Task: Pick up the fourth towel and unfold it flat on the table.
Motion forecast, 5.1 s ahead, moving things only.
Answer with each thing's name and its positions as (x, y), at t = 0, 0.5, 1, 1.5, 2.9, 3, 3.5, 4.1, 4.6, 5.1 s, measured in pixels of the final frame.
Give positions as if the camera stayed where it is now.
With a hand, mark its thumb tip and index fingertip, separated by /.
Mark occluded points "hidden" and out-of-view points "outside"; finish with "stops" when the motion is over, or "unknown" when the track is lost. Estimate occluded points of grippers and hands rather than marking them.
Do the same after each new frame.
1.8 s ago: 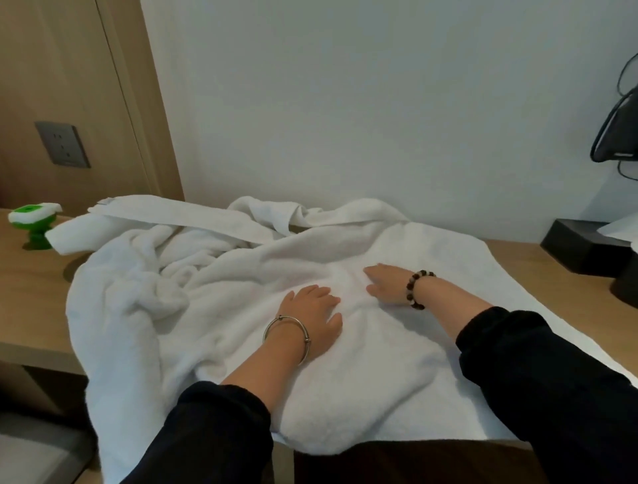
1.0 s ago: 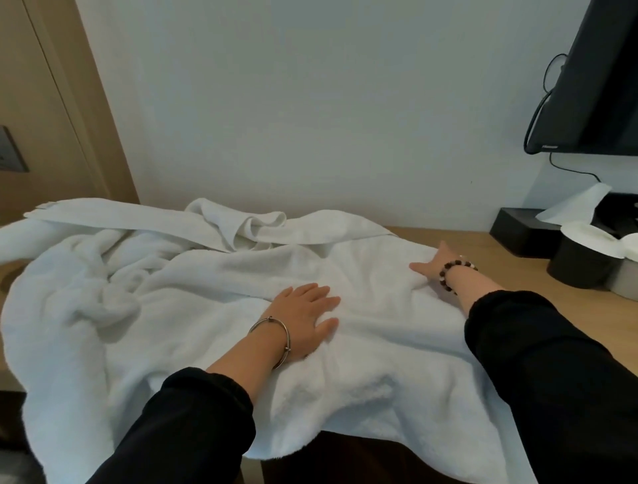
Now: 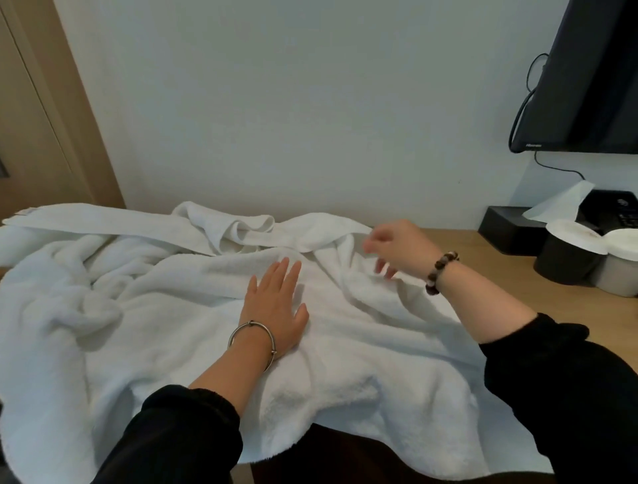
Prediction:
white bath towel: (259, 329) (252, 323) (252, 320) (255, 322) (223, 342) (223, 331) (244, 267) (254, 281) (266, 340) (270, 348)
left hand: (302, 299)/(295, 259) (301, 302)/(298, 277) (303, 301)/(301, 282) (302, 300)/(301, 290) (138, 249)/(143, 229) (140, 249)/(149, 237) (174, 145)/(173, 141) (163, 97)/(145, 108) (252, 211)/(255, 200) (129, 34)/(126, 68)
right hand: (368, 243)/(367, 256) (387, 281)/(414, 282) (406, 259)/(434, 255) (421, 205)/(416, 200) (237, 261)/(263, 247) (235, 271)/(263, 226) (289, 154)/(290, 140) (371, 50)/(370, 55) (309, 200)/(326, 226) (386, 130)/(376, 169)

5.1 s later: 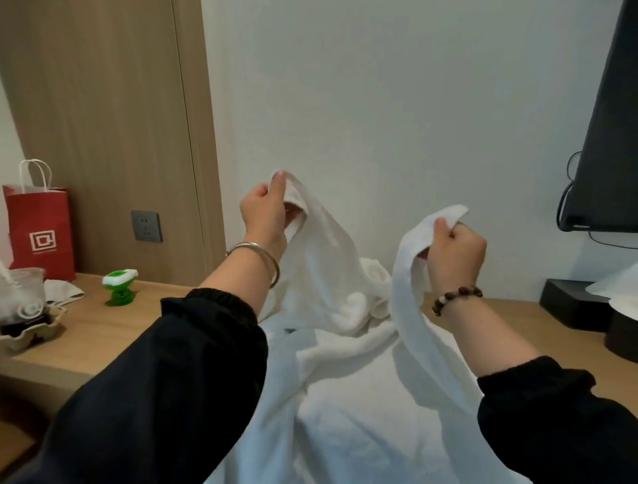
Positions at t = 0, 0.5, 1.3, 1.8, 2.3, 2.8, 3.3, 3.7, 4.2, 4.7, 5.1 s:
white bath towel: (354, 379) (357, 405) (351, 402) (351, 404) (348, 399) (347, 399) (350, 382) (346, 385) (337, 393) stops
left hand: (286, 175)/(283, 193) (354, 282)/(341, 287) (345, 285)/(348, 290) (351, 301)/(350, 304) (346, 303)/(350, 308) (333, 307)/(338, 309) (326, 291)/(333, 292) (326, 285)/(336, 279) (330, 311)/(331, 297) (315, 314)/(307, 315) (311, 300)/(300, 305)
right hand: (440, 223)/(433, 249) (367, 295)/(366, 288) (361, 288)/(359, 292) (353, 298)/(359, 303) (347, 301)/(356, 303) (359, 319)/(351, 295) (351, 302)/(352, 310) (340, 297)/(357, 304) (341, 318)/(349, 318) (338, 313)/(348, 306) (342, 296)/(349, 295)

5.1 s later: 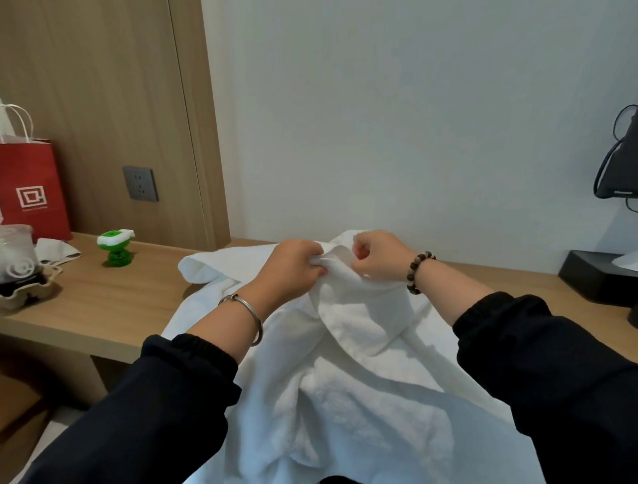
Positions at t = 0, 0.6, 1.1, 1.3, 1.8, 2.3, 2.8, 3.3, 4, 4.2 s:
white bath towel: (344, 364) (346, 349) (362, 268) (359, 152) outside (369, 68) (347, 88) (336, 104) (334, 120) (334, 134)
left hand: (319, 265)/(308, 270) (319, 273)/(312, 272) (320, 163)/(323, 157) (312, 23)/(321, 17) outside outside outside outside outside outside/(315, 8)
right hand: (353, 262)/(361, 261) (368, 272)/(373, 251) (397, 145)/(401, 152) (427, 4)/(428, 5) outside outside (328, 17)/(352, 15) (328, 29)/(324, 26) (355, 43)/(361, 45) (373, 55)/(375, 68)

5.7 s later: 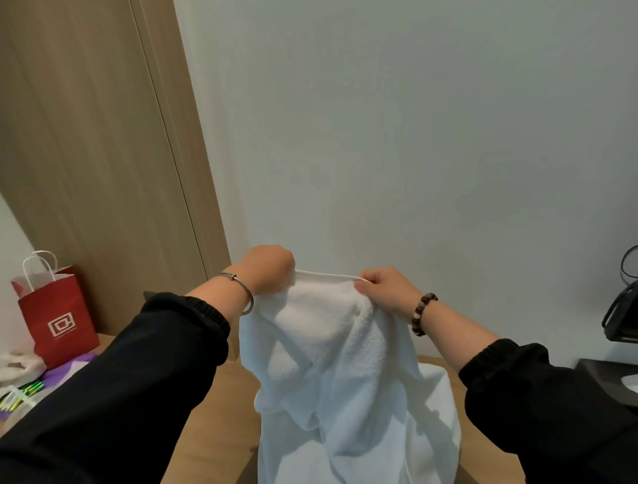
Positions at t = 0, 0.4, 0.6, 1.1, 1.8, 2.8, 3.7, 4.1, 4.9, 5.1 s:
white bath towel: (344, 389) (345, 405) (352, 406) (351, 430) outside outside outside outside (320, 444) (323, 452)
left hand: (283, 274)/(279, 279) (331, 300)/(322, 302) (345, 288)/(334, 295) (340, 347)/(314, 336) (330, 431)/(317, 444) outside (256, 451)/(243, 471) (223, 413)/(220, 412) (288, 345)/(283, 317) (315, 395)/(302, 376)
right hand: (356, 283)/(361, 295) (348, 290)/(355, 300) (365, 299)/(362, 297) (399, 340)/(392, 336) (381, 444)/(385, 452) outside outside outside (373, 367)/(370, 368) (372, 381)/(369, 382)

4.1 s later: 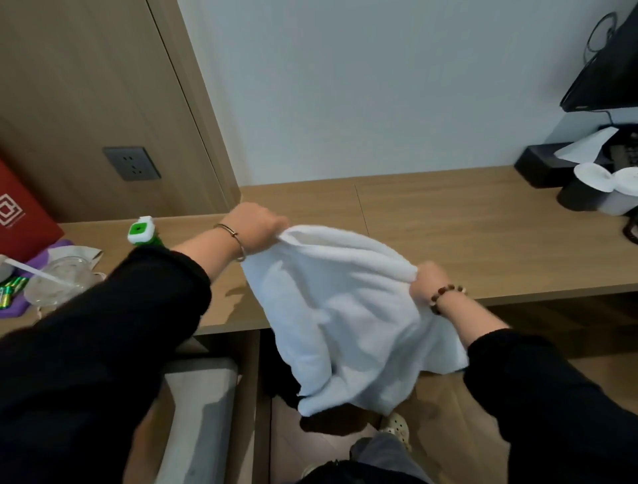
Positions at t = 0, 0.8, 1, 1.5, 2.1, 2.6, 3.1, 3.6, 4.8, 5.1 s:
white bath towel: (349, 319) (352, 261) (347, 268) (348, 273) (351, 277) (351, 274) (354, 276) (363, 275) (363, 272) (361, 267)
left hand: (280, 223)/(275, 225) (298, 177)/(286, 151) (328, 221)/(310, 210) (330, 216)/(316, 202) (335, 220)/(326, 214) (331, 224)/(325, 214) (335, 222)/(325, 211) (332, 226)/(319, 211) (376, 220)/(368, 205) (376, 220)/(367, 204)
right hand: (416, 286)/(412, 294) (383, 178)/(381, 179) (376, 196)/(373, 198) (359, 220)/(356, 229) (377, 233)/(378, 223) (374, 231)/(388, 229) (399, 183)/(398, 181) (414, 187)/(422, 192) (476, 198)/(496, 205) (478, 192)/(483, 201)

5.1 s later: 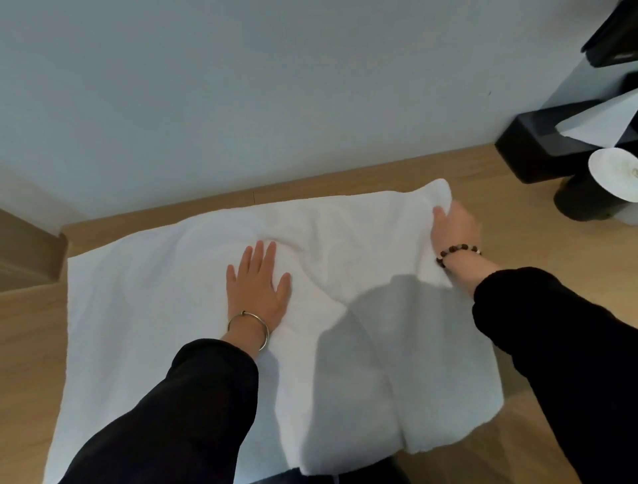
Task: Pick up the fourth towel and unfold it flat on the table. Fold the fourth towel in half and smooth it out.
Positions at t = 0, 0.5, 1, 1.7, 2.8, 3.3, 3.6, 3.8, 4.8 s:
white bath towel: (274, 334) (278, 326) (273, 319) (282, 317) (299, 311) (295, 304) (302, 305) stops
left hand: (283, 272)/(269, 242) (285, 272)/(271, 244) (308, 298)/(294, 266) (355, 311)/(349, 278) (386, 343)/(389, 302) (385, 341)/(385, 299) (387, 345)/(394, 302) (384, 342)/(394, 302) (366, 240)/(357, 208)
right hand: (441, 204)/(449, 213) (454, 238)/(472, 242) (504, 276)/(504, 285) (499, 339)/(504, 340) (568, 378)/(575, 388) (558, 369)/(570, 398) (515, 352)/(540, 338) (489, 360)/(501, 328) (400, 236)/(397, 208)

